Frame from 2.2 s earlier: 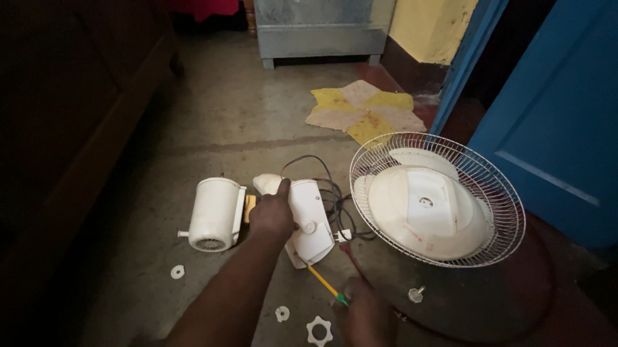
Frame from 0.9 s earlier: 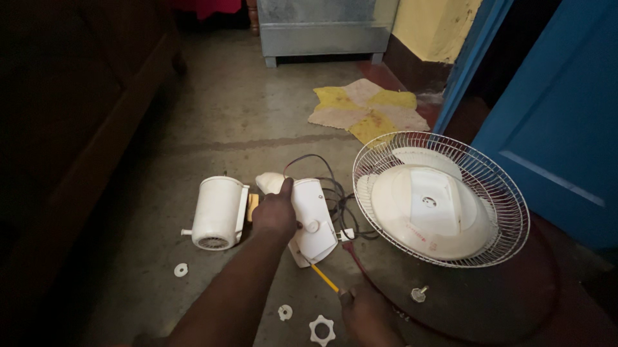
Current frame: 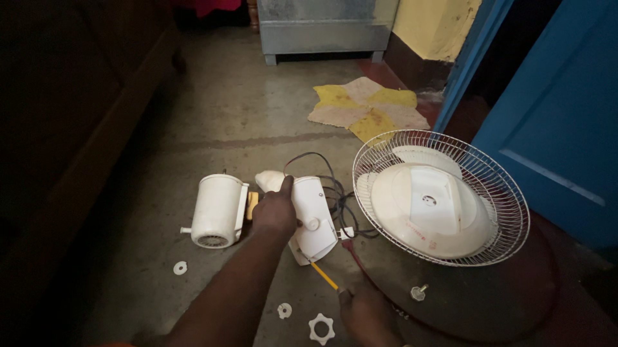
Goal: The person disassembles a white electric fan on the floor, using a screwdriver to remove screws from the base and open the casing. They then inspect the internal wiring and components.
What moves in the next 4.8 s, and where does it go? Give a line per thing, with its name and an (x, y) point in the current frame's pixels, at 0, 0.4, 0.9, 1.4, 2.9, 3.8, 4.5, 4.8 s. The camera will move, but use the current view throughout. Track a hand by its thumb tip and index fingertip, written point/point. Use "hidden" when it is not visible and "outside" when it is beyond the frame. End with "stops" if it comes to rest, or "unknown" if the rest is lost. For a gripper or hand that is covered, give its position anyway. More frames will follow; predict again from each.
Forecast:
right hand: (339, 292)/(350, 297) (342, 297)/(350, 280) (342, 298)/(355, 285) (343, 301)/(356, 296) (341, 298)/(352, 290) (338, 291)/(346, 296) (344, 295)/(357, 285) (343, 281)/(353, 299)

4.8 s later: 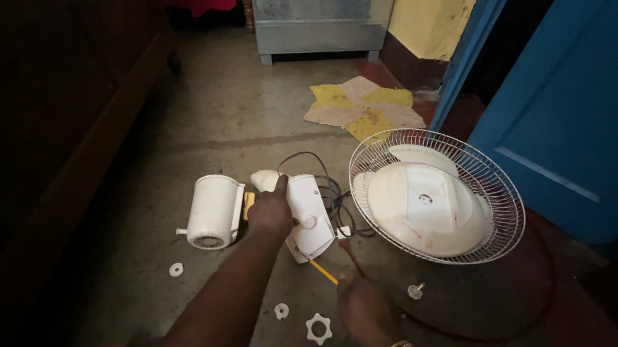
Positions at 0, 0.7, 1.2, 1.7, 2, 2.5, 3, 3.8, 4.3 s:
yellow and green screwdriver: (332, 279) (333, 280) (344, 284) (344, 264) (340, 273) stops
white fan base with knob: (307, 215) (306, 217) (304, 224) (315, 231) (313, 232) (312, 232) (313, 231) (313, 231) (316, 237)
left hand: (296, 222)/(283, 178) (291, 227)/(278, 178) (278, 224)/(268, 218) (286, 228)/(284, 226) (284, 230)/(282, 227) (283, 230)/(281, 226) (283, 230)/(282, 226) (283, 230)/(282, 226) (298, 217)/(290, 204)
right hand: (340, 280)/(351, 298) (339, 290)/(354, 278) (359, 296)/(365, 275) (368, 285)/(376, 265) (357, 295)/(364, 282) (350, 294)/(358, 281) (351, 295)/(361, 282) (354, 298)/(361, 292) (351, 290)/(360, 277)

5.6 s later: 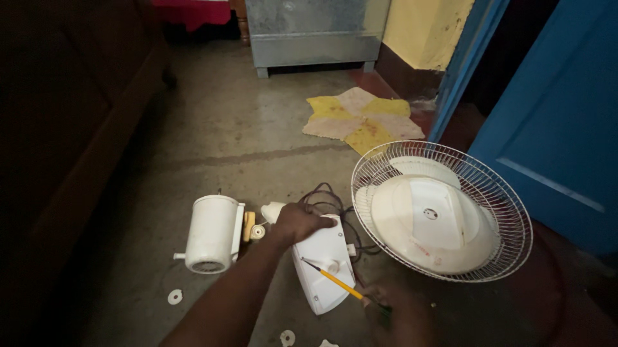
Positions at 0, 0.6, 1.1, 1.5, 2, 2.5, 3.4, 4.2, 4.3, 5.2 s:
yellow and green screwdriver: (348, 288) (352, 290) (348, 286) (349, 287) (352, 280) stops
right hand: (364, 304)/(367, 288) (362, 307)/(368, 292) (369, 290)/(376, 288) (360, 308)/(363, 282) (374, 293)/(380, 309) (365, 296)/(372, 287) (372, 285)/(384, 296) (370, 296)/(379, 283) (373, 298)/(380, 277) (366, 292)/(381, 300)

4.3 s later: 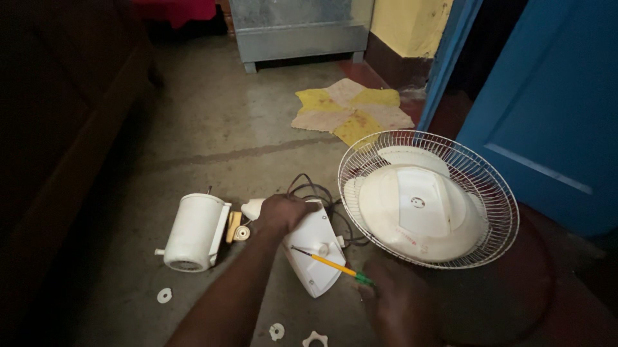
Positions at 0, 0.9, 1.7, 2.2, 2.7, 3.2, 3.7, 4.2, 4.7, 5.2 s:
right hand: (362, 289)/(369, 268) (357, 283)/(373, 290) (360, 297)/(375, 271) (357, 286)/(378, 271) (368, 287)/(376, 269) (366, 285)/(380, 268) (364, 277)/(378, 287) (362, 291)/(379, 269) (366, 283)/(380, 266) (375, 288)/(375, 252)

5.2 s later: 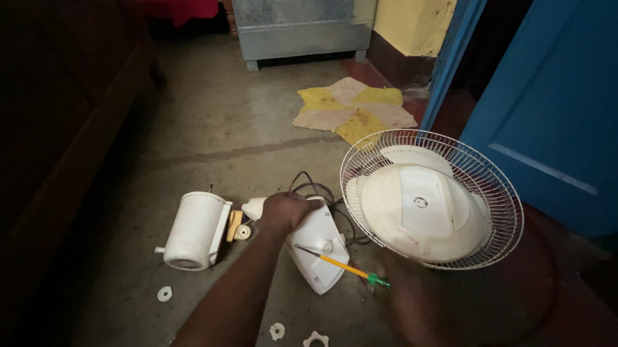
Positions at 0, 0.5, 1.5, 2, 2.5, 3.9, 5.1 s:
yellow and green screwdriver: (347, 268) (342, 312) (313, 303) stops
left hand: (321, 205)/(307, 211) (321, 204)/(306, 209) (316, 189)/(307, 206) (304, 206)/(309, 203) (307, 204)/(310, 202) (322, 224)/(308, 212) (321, 224)/(310, 212)
right hand: (377, 289)/(377, 252) (360, 314)/(365, 305) (322, 261)/(330, 244) (325, 263)/(332, 247) (325, 261)/(333, 248) (301, 252)/(308, 257) (304, 257)/(304, 247)

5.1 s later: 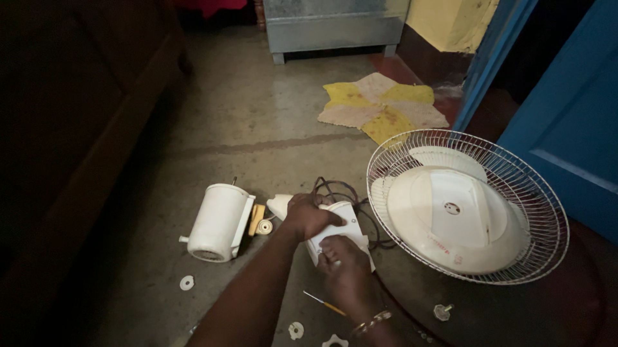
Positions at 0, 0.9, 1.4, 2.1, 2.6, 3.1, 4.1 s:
white fan base with knob: (337, 232) (333, 246) (333, 245) (336, 241) (335, 243) (337, 239) (339, 240)
right hand: (323, 257)/(324, 248) (367, 256)/(372, 261) (367, 255)/(371, 258) (341, 292)/(338, 299) (344, 285)/(341, 290) (341, 280)/(335, 285) (343, 282)/(340, 287)

